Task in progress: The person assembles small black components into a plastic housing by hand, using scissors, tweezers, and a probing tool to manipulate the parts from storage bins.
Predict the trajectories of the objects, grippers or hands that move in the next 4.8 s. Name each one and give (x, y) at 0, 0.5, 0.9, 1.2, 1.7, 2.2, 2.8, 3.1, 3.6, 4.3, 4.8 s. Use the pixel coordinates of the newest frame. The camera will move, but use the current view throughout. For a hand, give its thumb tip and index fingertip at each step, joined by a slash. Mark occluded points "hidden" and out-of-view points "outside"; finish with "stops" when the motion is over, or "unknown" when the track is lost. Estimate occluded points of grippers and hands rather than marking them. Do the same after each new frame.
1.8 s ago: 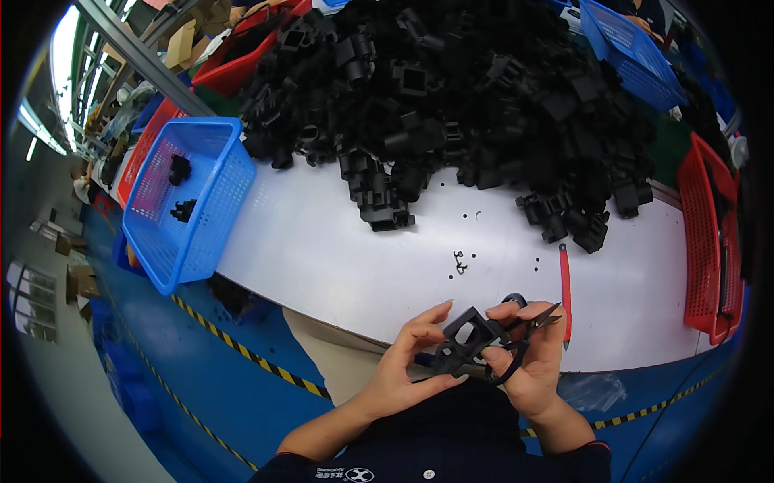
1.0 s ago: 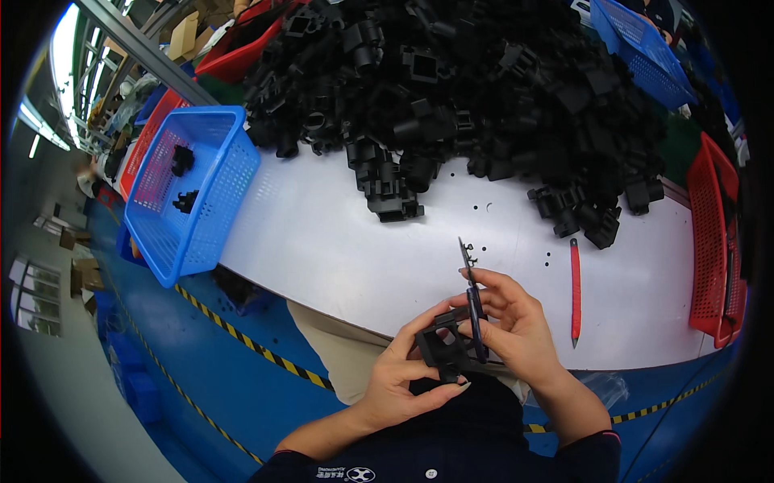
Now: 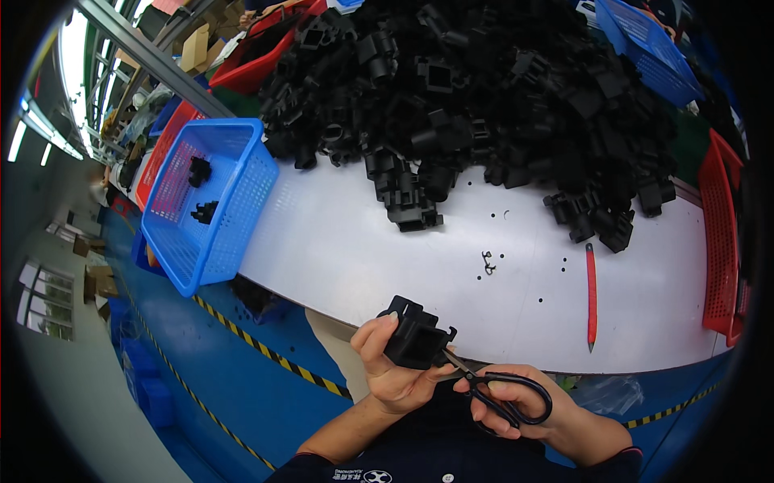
black plastic housing: (415, 336) (406, 338) (398, 335) (395, 332) (394, 332) (394, 335) (392, 337) (393, 338) (401, 338) (399, 330) (390, 325)
black-handled scissors: (490, 388) (480, 390) (473, 385) (469, 384) (468, 382) (467, 387) (463, 390) (463, 391) (469, 389) (471, 382) (470, 370)
left hand: (457, 362)/(440, 348) (451, 365)/(433, 346) (441, 359)/(425, 344) (439, 360)/(424, 345) (431, 365)/(417, 355) (435, 369)/(419, 360) (426, 375)/(418, 364) (428, 378)/(420, 365) (428, 382)/(426, 365) (423, 372)/(423, 359) (429, 361)/(417, 353)
right hand: (495, 384)/(461, 386) (475, 390)/(455, 387) (465, 386)/(449, 381) (458, 387)/(445, 380) (457, 389)/(447, 378) (456, 395)/(448, 380) (454, 402)/(446, 382) (459, 401)/(448, 382) (465, 398)/(456, 380) (470, 394)/(458, 378) (464, 376)/(447, 379)

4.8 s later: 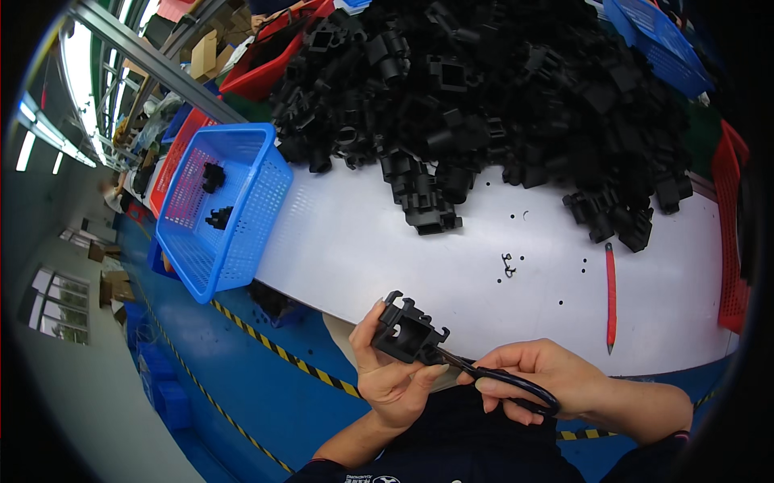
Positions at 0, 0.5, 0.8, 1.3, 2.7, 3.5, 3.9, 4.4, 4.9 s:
black-handled scissors: (490, 376) (488, 371) (492, 370) (493, 371) (487, 375) (485, 375) (482, 374) (492, 358) (497, 374)
right hand: (483, 382)/(466, 384) (480, 375)/(465, 376) (484, 373)/(465, 376) (485, 373)/(470, 377) (475, 380)/(466, 372) (478, 378)/(465, 373) (482, 391)/(471, 363) (504, 365)/(485, 346) (498, 379)/(472, 371)

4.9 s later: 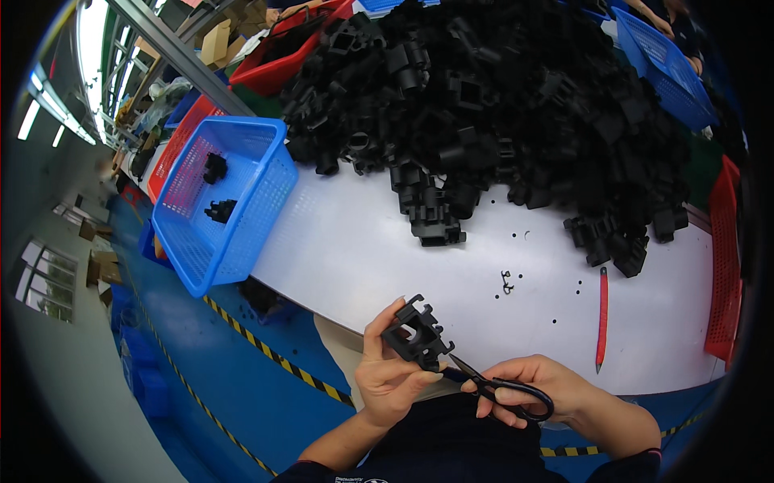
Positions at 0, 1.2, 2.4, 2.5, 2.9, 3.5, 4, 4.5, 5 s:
black plastic housing: (417, 334) (426, 334) (421, 325) (422, 324) (433, 326) (435, 324) (429, 324) (428, 334) (424, 342)
black-handled scissors: (492, 386) (493, 381) (535, 326) (537, 319) (526, 320) (529, 319) (521, 336) (493, 386) (491, 394)
left hand: (441, 376)/(437, 362) (449, 377)/(445, 366) (443, 364)/(440, 360) (441, 361)/(437, 358) (453, 365)/(449, 359) (455, 363)/(451, 358) (449, 362)/(446, 356) (450, 374)/(446, 368) (454, 383)/(447, 370)
right hand: (494, 391)/(467, 382) (493, 378)/(467, 385) (527, 345)/(526, 322) (535, 332)/(538, 306) (530, 336)/(535, 301) (536, 337)/(563, 300) (534, 350)/(545, 351) (518, 386)/(478, 384) (497, 385)/(465, 393)

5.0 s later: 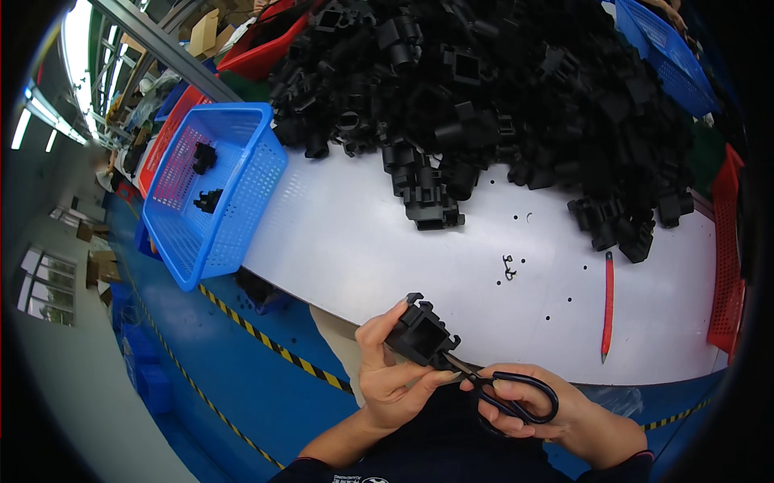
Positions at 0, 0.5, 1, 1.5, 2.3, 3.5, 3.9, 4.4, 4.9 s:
left hand: (454, 377)/(446, 362) (452, 372)/(437, 359) (448, 367)/(436, 357) (446, 368)/(435, 356) (439, 369)/(438, 359) (434, 381)/(435, 371) (422, 387)/(426, 374) (431, 386)/(431, 368) (432, 385)/(434, 369)
right hand: (499, 379)/(465, 386) (491, 381)/(468, 383) (479, 379)/(463, 377) (472, 386)/(461, 373) (473, 387)/(464, 370) (476, 391)/(466, 374) (486, 393)/(468, 381) (483, 384)/(467, 372) (482, 379)/(467, 373)

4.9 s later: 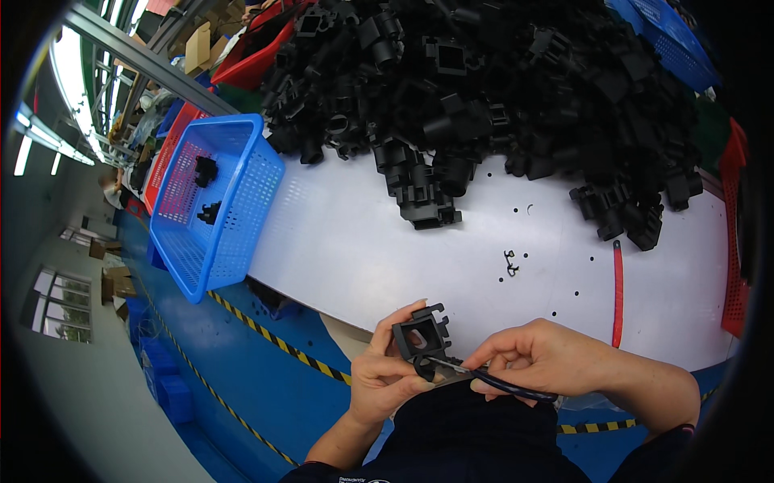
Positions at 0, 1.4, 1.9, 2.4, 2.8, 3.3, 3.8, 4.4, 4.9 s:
black plastic housing: (422, 339) (406, 339) (392, 345) (383, 351) (381, 350) (379, 348) (381, 344) (444, 333) (249, 256)
black-handled scissors: (490, 379) (518, 344) (478, 392) (463, 395) (461, 396) (459, 398) (456, 393) (478, 334) (520, 291)
left hand: (432, 388)/(435, 371) (431, 391)/(422, 369) (439, 387)/(423, 367) (429, 377)/(411, 362) (426, 376)/(413, 360) (421, 378)/(412, 359) (418, 381)/(410, 364) (462, 377)/(449, 362) (307, 296)/(286, 289)
right hand: (484, 381)/(470, 374) (522, 355)/(515, 330) (465, 393)/(449, 399) (456, 394)/(440, 398) (446, 400)/(439, 393) (441, 403)/(439, 390) (445, 399)/(442, 381) (455, 360)/(459, 310) (506, 294)/(505, 285)

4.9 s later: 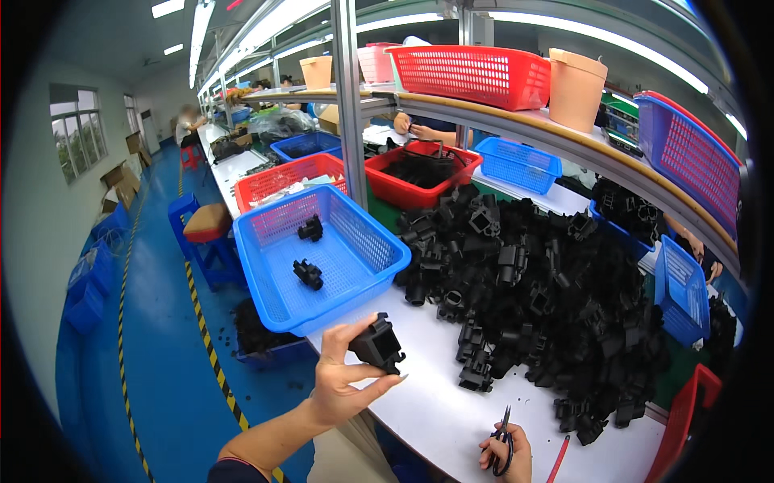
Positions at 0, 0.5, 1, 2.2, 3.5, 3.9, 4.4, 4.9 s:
black plastic housing: (377, 344) (487, 423) (487, 424) (449, 448) (454, 454) (453, 454) (450, 451) (473, 432)
black-handled scissors: (502, 440) (512, 427) (517, 426) (493, 468) (493, 474) (488, 474) (481, 472) (503, 441)
left hand: (401, 388)/(392, 378) (467, 443)/(473, 417) (469, 449)/(473, 399) (452, 443)/(479, 428) (462, 452)/(483, 440) (461, 452)/(481, 440) (458, 448)/(478, 437) (466, 416)/(481, 400)
right hand: (494, 438)/(492, 435) (494, 437)/(506, 406) (493, 446)/(516, 406) (498, 479)/(485, 457) outside/(482, 465) outside/(477, 467) (484, 482)/(473, 462) (476, 454)/(504, 422)

